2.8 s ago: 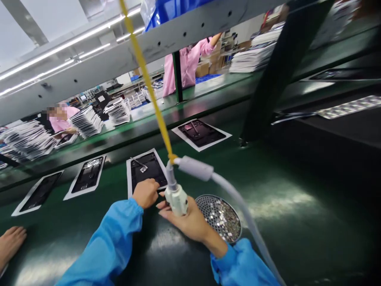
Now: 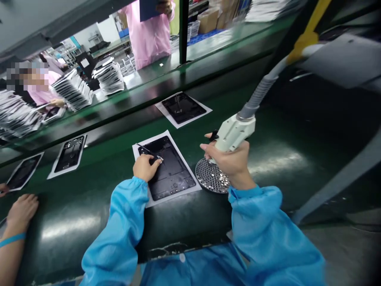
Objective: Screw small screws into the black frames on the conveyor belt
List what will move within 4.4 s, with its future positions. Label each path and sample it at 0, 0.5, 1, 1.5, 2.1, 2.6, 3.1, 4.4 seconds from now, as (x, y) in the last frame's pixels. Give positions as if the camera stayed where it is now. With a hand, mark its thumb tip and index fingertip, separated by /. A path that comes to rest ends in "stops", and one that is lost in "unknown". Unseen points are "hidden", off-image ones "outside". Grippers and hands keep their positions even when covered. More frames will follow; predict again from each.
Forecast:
white electric screwdriver: (234, 133) (233, 135) (235, 132) (239, 132) (202, 145) (192, 153) (192, 150) (242, 124)
black frame on white sheet: (166, 167) (165, 168) (166, 164) (165, 165) (162, 157) stops
left hand: (158, 159)/(154, 159) (161, 163)/(159, 164) (171, 187)/(172, 190) (173, 189)/(171, 191) (176, 183)/(179, 180) (178, 184)/(181, 180) (176, 184)/(180, 180) (172, 183)/(173, 178)
right hand: (201, 144)/(204, 138) (200, 145)/(204, 143) (198, 146)/(204, 144) (198, 147)/(205, 145) (172, 159)/(176, 153) (167, 166)/(170, 159) (168, 162)/(172, 157) (209, 136)/(213, 132)

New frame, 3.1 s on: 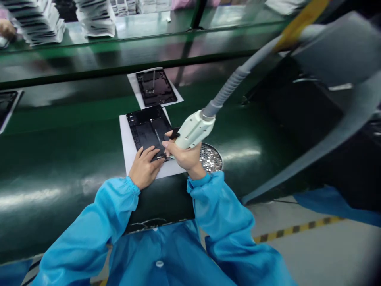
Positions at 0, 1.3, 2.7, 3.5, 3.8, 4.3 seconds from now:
white electric screwdriver: (194, 130) (249, 111) (189, 131) (199, 127) (198, 129) (207, 130)
black frame on white sheet: (151, 133) (151, 134) (157, 131) (157, 133) (156, 132) (156, 141)
left hand: (161, 164)/(166, 160) (158, 162)/(159, 157) (163, 163)/(163, 157) (164, 163)/(163, 157) (164, 163)/(163, 157) (161, 174)/(163, 164)
right hand: (163, 140)/(168, 134) (210, 119)/(216, 115) (157, 146)/(162, 139) (163, 140)/(168, 133) (164, 141)/(169, 134) (168, 139)/(174, 133)

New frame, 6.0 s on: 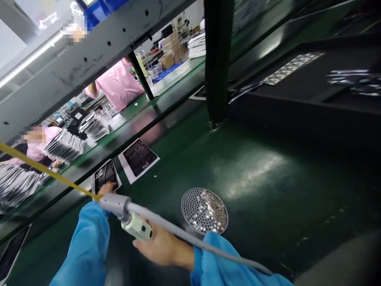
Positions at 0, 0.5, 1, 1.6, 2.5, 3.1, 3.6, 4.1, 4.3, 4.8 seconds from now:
white electric screwdriver: (137, 226) (142, 217) (180, 179) (198, 162) (195, 164) (195, 163) (200, 164) (198, 162) (194, 161) (189, 162)
black frame on white sheet: (106, 176) (110, 186) (144, 230) (146, 224) (147, 222) (147, 223) (147, 228) (151, 231) (154, 233) (161, 231)
left hand: (118, 186)/(116, 185) (121, 197)/(122, 195) (188, 256)/(189, 245) (167, 258)/(173, 254) (175, 250)/(179, 251) (179, 252)/(183, 250) (167, 246)/(170, 241) (155, 221)/(154, 224) (165, 232)/(165, 234) (172, 242)/(171, 243)
right hand: (136, 244)/(130, 216) (137, 238)/(145, 233) (162, 198)/(164, 187) (178, 179)/(180, 171) (178, 180)/(179, 173) (178, 181)/(180, 174) (179, 181)/(181, 174) (179, 180)/(181, 174) (179, 181)/(179, 175) (178, 183)/(178, 176)

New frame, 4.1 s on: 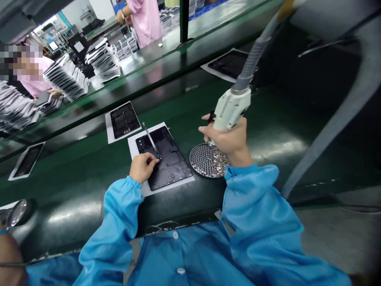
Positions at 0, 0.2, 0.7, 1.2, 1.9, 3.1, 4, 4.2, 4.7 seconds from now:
white electric screwdriver: (230, 110) (227, 108) (219, 109) (232, 110) (186, 135) (239, 111) (234, 113) (233, 114) (229, 115)
black frame on white sheet: (163, 157) (162, 156) (162, 156) (159, 157) (159, 148) stops
left hand: (158, 160)/(156, 162) (166, 168)/(164, 170) (168, 176)/(166, 178) (165, 178)/(164, 179) (170, 173)/(174, 169) (168, 173)/(172, 169) stops
right hand: (199, 127)/(203, 121) (199, 127)/(202, 122) (197, 128)/(200, 122) (200, 127)/(205, 121) (160, 150)/(163, 141) (195, 132)/(202, 126) (201, 130)/(204, 121) (200, 130)/(203, 122) (199, 131)/(202, 125)

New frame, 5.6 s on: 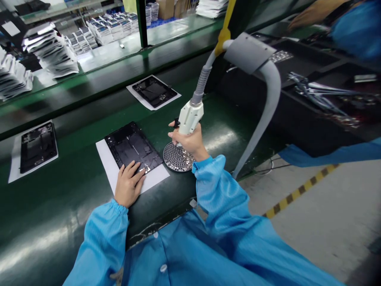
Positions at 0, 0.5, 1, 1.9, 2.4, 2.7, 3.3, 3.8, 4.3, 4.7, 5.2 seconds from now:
white electric screwdriver: (190, 118) (190, 118) (189, 119) (152, 143) (151, 147) (151, 150) (193, 118) (195, 111) (192, 111) (193, 115) (151, 139)
right hand: (168, 133)/(170, 127) (168, 133)/(170, 128) (168, 133)/(170, 128) (132, 161)/(133, 151) (132, 166)/(132, 157) (132, 168)/(132, 160) (162, 138)/(167, 132) (169, 124)/(173, 119) (168, 126)/(171, 121) (159, 133)/(165, 126) (130, 157)/(134, 148)

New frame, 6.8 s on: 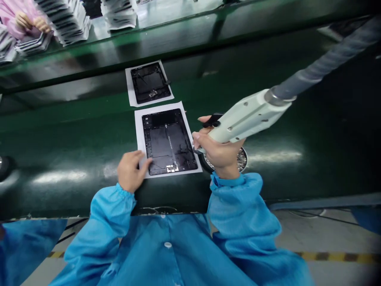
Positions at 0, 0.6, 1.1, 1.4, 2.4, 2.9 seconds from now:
white electric screwdriver: (249, 118) (223, 125) (200, 125) (197, 127) (178, 135) (224, 121)
black frame on white sheet: (168, 141) (139, 122) (95, 75) (81, 80) stops
black frame on white sheet: (150, 83) (150, 83) (150, 83) (150, 83) (148, 64) (172, 129)
left hand: (152, 161)/(147, 156) (109, 136)/(103, 142) (74, 93)/(64, 90) (107, 118)/(102, 114) (141, 106)/(141, 103) (164, 161)/(166, 161)
right hand: (192, 132)/(200, 121) (187, 134)/(190, 126) (179, 136)/(179, 129) (173, 144)/(171, 128) (161, 157)/(161, 146) (187, 138)/(187, 126)

